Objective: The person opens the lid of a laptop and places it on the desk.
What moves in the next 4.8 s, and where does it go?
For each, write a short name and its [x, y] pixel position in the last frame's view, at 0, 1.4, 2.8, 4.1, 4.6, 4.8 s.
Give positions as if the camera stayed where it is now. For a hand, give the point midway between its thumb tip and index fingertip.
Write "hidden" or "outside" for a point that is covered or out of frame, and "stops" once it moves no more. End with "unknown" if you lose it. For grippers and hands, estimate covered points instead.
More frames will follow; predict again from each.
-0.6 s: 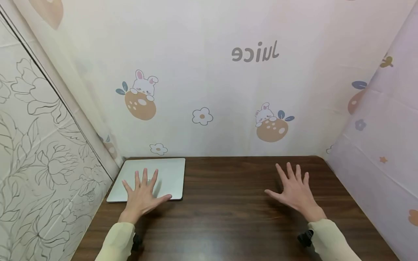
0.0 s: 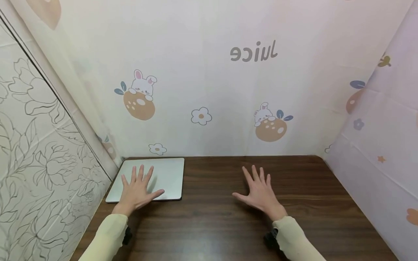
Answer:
silver laptop: [149, 178] [149, 178] [152, 180] [156, 182] stops
left hand: [162, 180] [143, 172] [145, 175] [144, 179] [147, 181] unknown
right hand: [245, 181] [183, 187] [172, 187] [179, 187] [178, 189] unknown

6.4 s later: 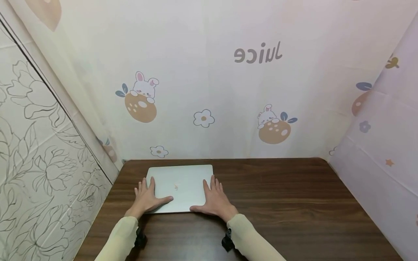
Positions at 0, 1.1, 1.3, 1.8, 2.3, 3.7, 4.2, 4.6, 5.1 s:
silver laptop: [178, 188] [187, 189] [187, 189] [187, 189] [188, 189] [196, 189] [199, 189] [202, 190] [204, 189]
right hand: [203, 194] [215, 194] [217, 193] unknown

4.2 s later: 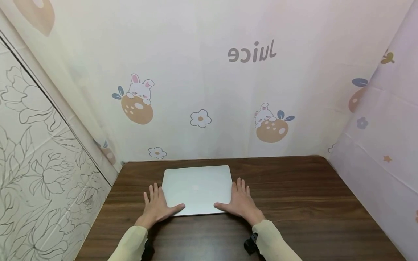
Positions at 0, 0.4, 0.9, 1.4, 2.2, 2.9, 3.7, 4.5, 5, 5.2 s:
silver laptop: [197, 189] [200, 190] [202, 190] [204, 190] hidden hidden [218, 190] [221, 191] stops

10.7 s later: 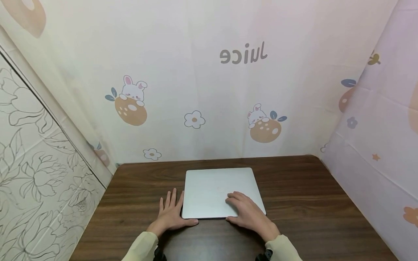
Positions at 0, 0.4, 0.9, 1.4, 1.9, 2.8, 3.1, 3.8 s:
right hand: [233, 211] [233, 216] [232, 216] [233, 214] [232, 212] [232, 206] [232, 204] [232, 200]

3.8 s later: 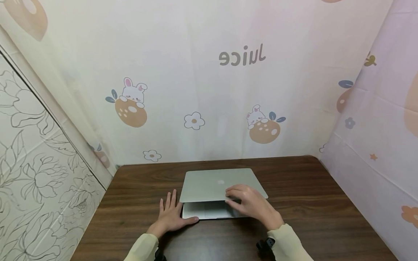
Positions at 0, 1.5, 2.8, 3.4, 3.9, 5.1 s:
right hand: [232, 201] [232, 190] [231, 183] [231, 179] [231, 177] [230, 170]

